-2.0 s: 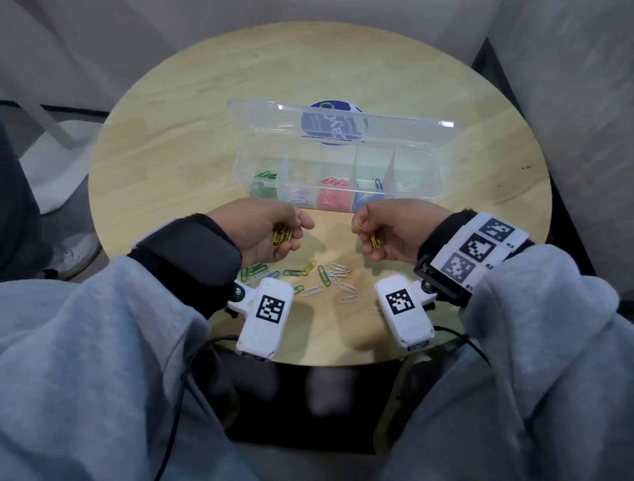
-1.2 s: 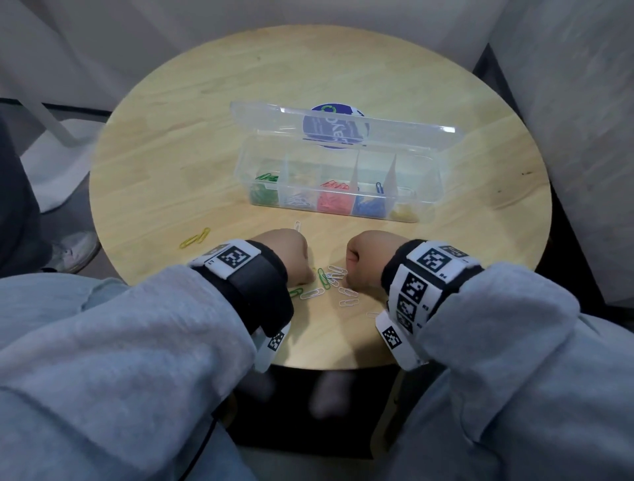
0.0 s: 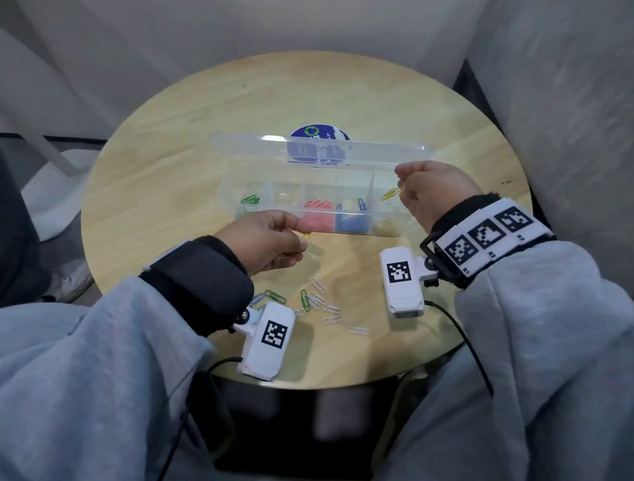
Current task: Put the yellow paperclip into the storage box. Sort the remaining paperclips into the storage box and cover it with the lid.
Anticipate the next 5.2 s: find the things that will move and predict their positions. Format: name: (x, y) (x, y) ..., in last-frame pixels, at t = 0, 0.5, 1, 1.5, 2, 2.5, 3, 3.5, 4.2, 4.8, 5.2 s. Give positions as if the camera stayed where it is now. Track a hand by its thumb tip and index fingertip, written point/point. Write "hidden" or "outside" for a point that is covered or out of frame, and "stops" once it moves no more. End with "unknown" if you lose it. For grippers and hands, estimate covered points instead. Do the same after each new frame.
bunch of yellow paperclips: (302, 236) (386, 207) stops
bunch of white paperclips: (317, 296) (317, 296) (317, 296) (317, 296) (318, 300) (315, 299) (300, 263) (266, 249) hidden hidden hidden
bunch of white paperclips: (332, 314) (332, 314) (332, 314) (332, 314) (331, 315) (329, 316) (333, 310) (330, 316) (347, 288) (361, 262) (377, 279)
left hand: (306, 246)/(309, 232) (382, 185)/(391, 173) (347, 197)/(360, 185) (312, 305)/(326, 276) (319, 300)/(317, 288) (314, 296)/(309, 293) (300, 266)/(297, 270) (263, 242)/(267, 239) (224, 269)/(219, 267) (237, 320)/(220, 306) (246, 307)/(233, 298)
right hand: (407, 193)/(389, 176) (419, 207)/(409, 215) (390, 256)/(382, 259) (357, 326)/(359, 313) (341, 330)/(348, 314) (336, 310)/(332, 304) (348, 308)/(334, 301) (338, 313)/(336, 307) (350, 288)/(344, 288) (367, 266)/(354, 266) (354, 273)/(357, 281)

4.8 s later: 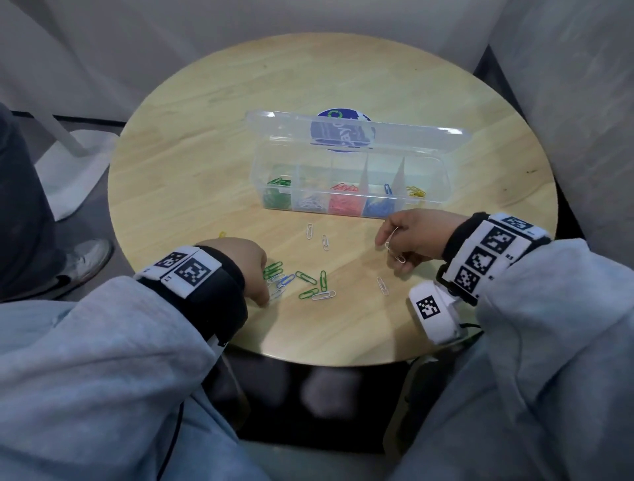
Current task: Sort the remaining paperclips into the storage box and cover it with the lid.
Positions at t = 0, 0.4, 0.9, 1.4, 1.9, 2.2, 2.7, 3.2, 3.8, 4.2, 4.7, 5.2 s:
bunch of white paperclips: hidden hidden hidden (285, 248) (258, 214) (260, 214) hidden hidden hidden hidden hidden hidden
bunch of white paperclips: (393, 245) (409, 262) (395, 257) (382, 252) (358, 257) (352, 269) (343, 289) (361, 259) (368, 244) (356, 246) (342, 248) (329, 250)
left hand: (269, 299)/(253, 285) (278, 287)/(265, 277) (281, 281)/(274, 277) (294, 263)/(281, 258) (268, 202)/(288, 195) (273, 189)/(282, 201) (283, 268)/(293, 261) (283, 273)/(289, 264) (286, 270)/(285, 264) (289, 249)/(281, 246) (284, 244)/(284, 237) (287, 293)/(281, 283)
right hand: (398, 249)/(387, 249) (386, 256)/(390, 263) (380, 283)/(380, 283) (376, 247)/(370, 242) (341, 283)/(345, 275) (329, 302)/(315, 298) (351, 284)/(341, 281) (361, 273)/(360, 271) (360, 235)/(348, 240) (335, 245)/(344, 238) (329, 240)/(313, 230) (336, 250)/(336, 250)

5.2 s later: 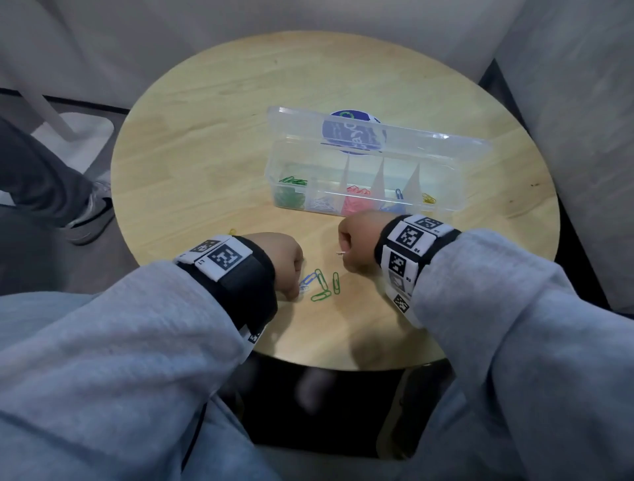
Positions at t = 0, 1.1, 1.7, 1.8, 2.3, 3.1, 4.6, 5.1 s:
pair of yellow paperclips: (233, 232) (233, 232) (233, 232) (233, 232) (233, 232) hidden (284, 207) (364, 228)
blue paperclip: (308, 281) (308, 281) (308, 281) (308, 281) (308, 281) (315, 296) hidden hidden
left hand: (299, 294)/(294, 284) (294, 204)/(281, 202) (349, 162)/(344, 150) (341, 167)/(344, 154) (202, 236)/(201, 229) (247, 240)/(232, 238) (283, 213)/(278, 213) (356, 222)/(357, 213)
right hand: (349, 254)/(348, 253) (338, 170)/(329, 150) (367, 250)/(352, 249) (360, 255)/(346, 255) (324, 276)/(311, 272) (315, 292)/(313, 288) (404, 177)/(401, 168) (344, 253)/(340, 231)

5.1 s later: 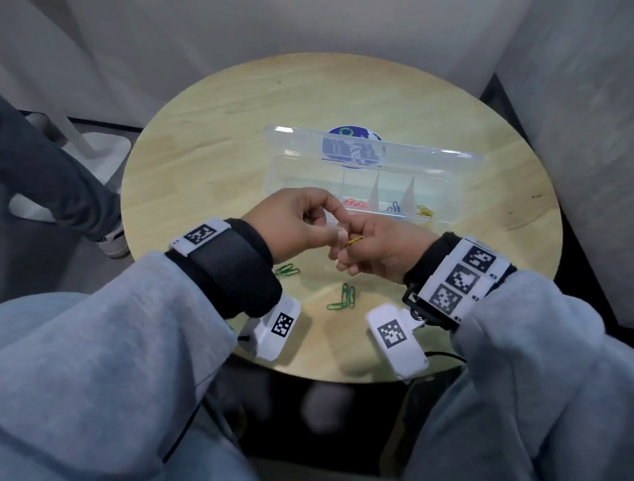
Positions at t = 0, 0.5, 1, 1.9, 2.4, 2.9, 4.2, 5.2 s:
clear plastic storage box with hinged lid: (364, 191) (364, 191) (364, 191) (364, 191) (364, 191) (364, 191) (364, 191) (382, 224)
pair of yellow paperclips: (353, 240) (423, 210) (424, 211) (424, 211) (424, 211) (424, 211) (424, 211) hidden
bunch of green paperclips: (286, 271) (286, 271) (286, 271) (293, 269) (295, 277) (298, 280) (290, 195) (290, 195)
bunch of green paperclips: (344, 299) (344, 299) (344, 299) (336, 300) (332, 305) (334, 305) (351, 293) (303, 222)
left hand: (346, 234)/(347, 225) (262, 266)/(262, 250) (276, 279)/(281, 257) (293, 277)/(289, 261) (289, 278)/(289, 275) (292, 279)/(294, 280) (274, 176)/(258, 161) (282, 219)/(274, 196)
right hand: (335, 265)/(330, 243) (435, 205)/(423, 178) (361, 265)/(361, 263) (335, 305)/(336, 289) (333, 302)/(324, 298) (343, 302)/(329, 298) (360, 290)/(360, 292) (344, 213)/(312, 206)

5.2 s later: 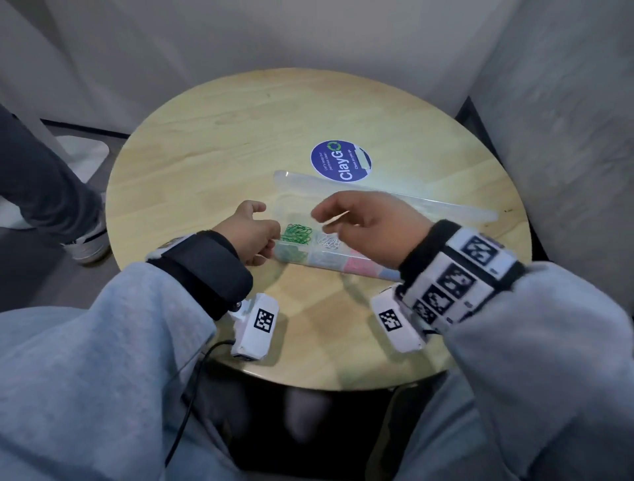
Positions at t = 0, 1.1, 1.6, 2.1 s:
clear plastic storage box with hinged lid: (371, 236) (353, 236) stops
left hand: (275, 230)/(266, 207) (299, 241)/(313, 209) (297, 244)/(309, 211) (299, 243)/(305, 220)
right hand: (338, 226)/(307, 218) (389, 266)/(383, 217) (420, 257)/(416, 218) (445, 274)/(413, 216)

